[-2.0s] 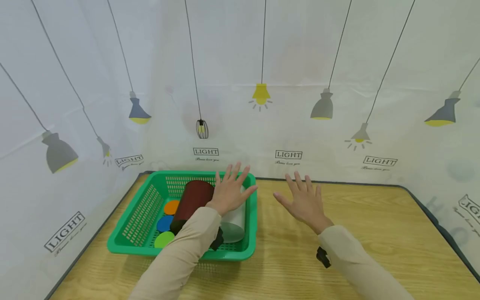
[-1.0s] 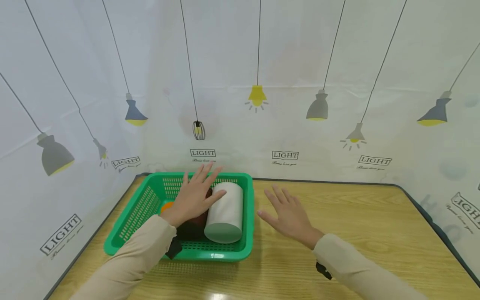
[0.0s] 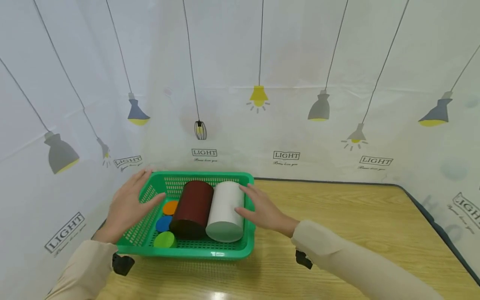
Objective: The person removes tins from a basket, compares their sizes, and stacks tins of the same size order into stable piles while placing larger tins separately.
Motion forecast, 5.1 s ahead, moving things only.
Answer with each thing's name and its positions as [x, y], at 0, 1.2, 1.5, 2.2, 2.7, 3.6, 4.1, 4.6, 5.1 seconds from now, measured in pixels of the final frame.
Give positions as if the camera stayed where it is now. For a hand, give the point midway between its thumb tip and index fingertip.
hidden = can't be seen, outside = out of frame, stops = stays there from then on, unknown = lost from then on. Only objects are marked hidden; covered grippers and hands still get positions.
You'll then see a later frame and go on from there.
large white tin: [226, 211] [226, 211] [226, 211] [226, 211] [226, 211] [226, 211] [226, 211] [226, 211] [211, 209]
left hand: [164, 180] [140, 198] stops
right hand: [239, 194] [230, 176] [232, 175] [231, 177] [229, 179] [229, 183] [229, 184] [229, 185] [228, 189]

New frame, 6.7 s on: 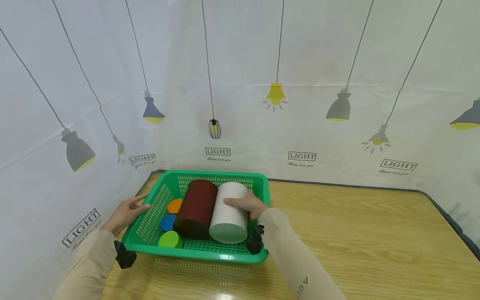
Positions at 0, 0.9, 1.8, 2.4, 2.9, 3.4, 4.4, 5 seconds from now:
large white tin: [230, 212] [230, 210] [237, 191] [250, 187] [307, 196] [333, 197] [376, 198] [370, 200]
right hand: [238, 194] [235, 194] [243, 174] [259, 168] [315, 176] unknown

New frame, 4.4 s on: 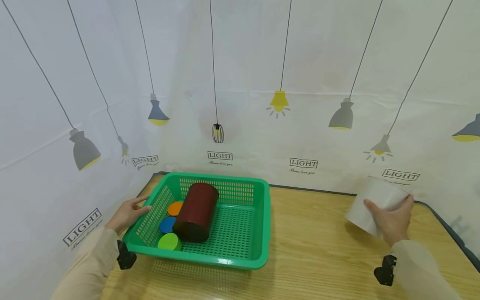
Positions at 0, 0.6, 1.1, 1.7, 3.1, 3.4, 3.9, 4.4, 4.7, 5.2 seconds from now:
large white tin: [377, 207] [371, 209] [372, 214] [372, 218] [368, 217] stops
right hand: [380, 193] [375, 196] [374, 206] [372, 210] [381, 194] [352, 185] [294, 178] [244, 177] [229, 174] [218, 168]

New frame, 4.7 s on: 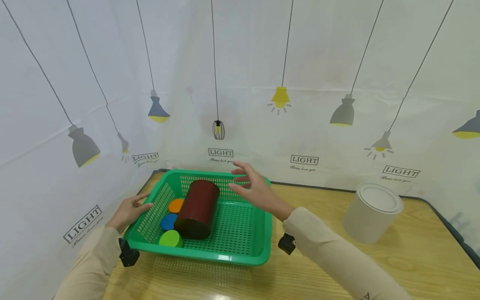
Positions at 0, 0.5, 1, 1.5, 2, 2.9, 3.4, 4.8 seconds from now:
large dark red tin: [198, 209] [198, 209] [198, 209] [198, 209] [198, 209] [205, 210] [208, 210] [220, 212]
right hand: [231, 171] [219, 165] [218, 175] [214, 189] [212, 192] [213, 195] [219, 190] [221, 193]

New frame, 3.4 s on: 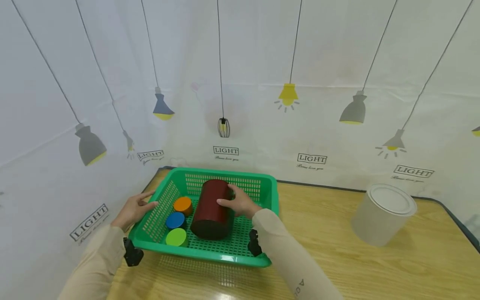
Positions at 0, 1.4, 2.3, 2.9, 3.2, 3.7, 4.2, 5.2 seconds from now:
large dark red tin: [213, 209] [225, 211] [229, 215] [227, 204] [226, 197] [255, 197] [319, 213] [400, 266]
right hand: [225, 190] [226, 192] [229, 195] [233, 183] [237, 175] [269, 176] [334, 190] [407, 245]

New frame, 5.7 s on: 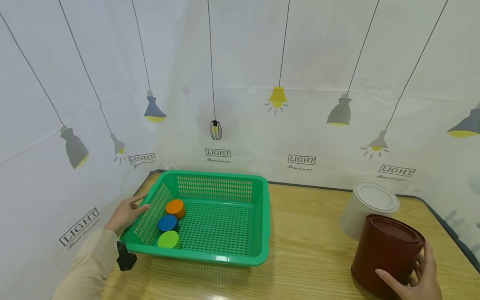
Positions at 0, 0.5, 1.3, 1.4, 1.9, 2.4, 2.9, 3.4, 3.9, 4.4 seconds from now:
large dark red tin: [387, 256] [387, 257] [387, 248] stops
right hand: [389, 244] [389, 247] [387, 241] [388, 241] [427, 236] [397, 211] [319, 200] [260, 193] [226, 174] [215, 167]

